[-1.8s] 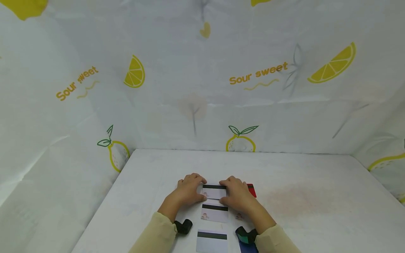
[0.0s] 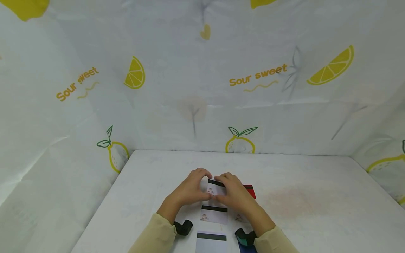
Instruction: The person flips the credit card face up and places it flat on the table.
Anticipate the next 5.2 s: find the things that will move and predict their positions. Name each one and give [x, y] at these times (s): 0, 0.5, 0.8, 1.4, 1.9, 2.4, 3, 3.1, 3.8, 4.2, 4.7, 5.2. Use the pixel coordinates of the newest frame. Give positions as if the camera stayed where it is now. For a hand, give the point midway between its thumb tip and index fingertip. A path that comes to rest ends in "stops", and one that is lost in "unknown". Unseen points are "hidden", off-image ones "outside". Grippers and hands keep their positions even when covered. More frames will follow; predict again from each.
left hand: [217, 188] [217, 188] [218, 188] [219, 186] [220, 188] [217, 187] [215, 186] [215, 186] [213, 185] [213, 188] [211, 195] [211, 194]
right hand: [217, 189] [218, 188] [218, 188] [221, 185] [220, 184] [223, 183] [223, 187] [223, 187] [225, 187] [226, 190] [226, 194] [226, 196]

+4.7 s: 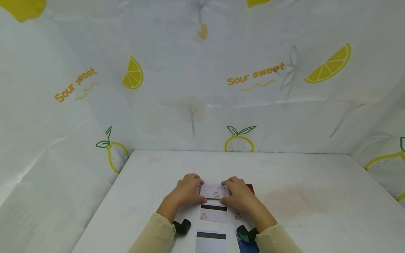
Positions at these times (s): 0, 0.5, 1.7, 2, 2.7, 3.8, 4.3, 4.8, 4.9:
left hand: [210, 194] [210, 194] [210, 193] [210, 194] [209, 194] [210, 190] [228, 187] [237, 192] [237, 192]
right hand: [225, 193] [225, 195] [225, 195] [225, 194] [226, 192] [256, 191] stops

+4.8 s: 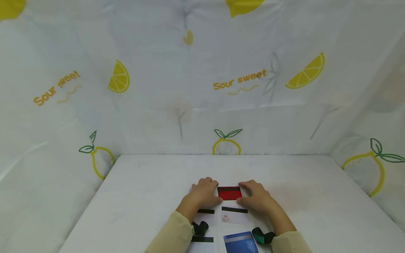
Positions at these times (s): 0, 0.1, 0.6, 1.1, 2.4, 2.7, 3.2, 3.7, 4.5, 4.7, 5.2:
red VIP card: [230, 193] [230, 193] [228, 192] [231, 192] [233, 190] [233, 190] [232, 189] [231, 185] [231, 185] [231, 185] [234, 181]
left hand: [224, 194] [224, 194] [224, 195] [225, 195] [227, 194] [226, 194] [226, 194] [227, 189] [231, 188] [230, 188] [229, 183]
right hand: [243, 194] [243, 193] [241, 193] [242, 194] [242, 194] [239, 193] [237, 192] [237, 189] [232, 188] [231, 189] [233, 183]

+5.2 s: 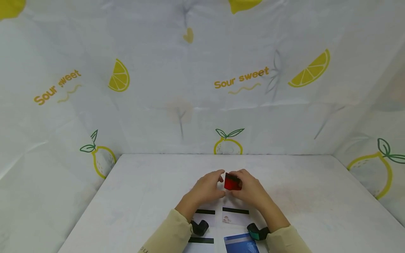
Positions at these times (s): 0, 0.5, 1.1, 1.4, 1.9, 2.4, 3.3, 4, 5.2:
red VIP card: [233, 183] [230, 181] [232, 184] [232, 188] [232, 190] [232, 190] [231, 194] stops
left hand: [230, 183] [233, 188] [230, 189] [229, 192] [230, 193] [231, 195] [229, 198] stops
right hand: [234, 184] [234, 182] [238, 184] [240, 190] [240, 193] [240, 195] [241, 197] stops

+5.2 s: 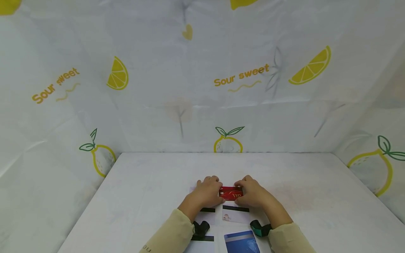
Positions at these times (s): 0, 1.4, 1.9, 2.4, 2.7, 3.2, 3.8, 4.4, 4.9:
pale pink floral card: [207, 215] [207, 215] [207, 215] [207, 215] [207, 215] [207, 215] [200, 213] stops
left hand: [228, 196] [224, 186] [204, 191] [198, 209] [198, 211] stops
right hand: [239, 196] [235, 191] [217, 202] [217, 213] [217, 213] [215, 216] [215, 216] [214, 215] [211, 216]

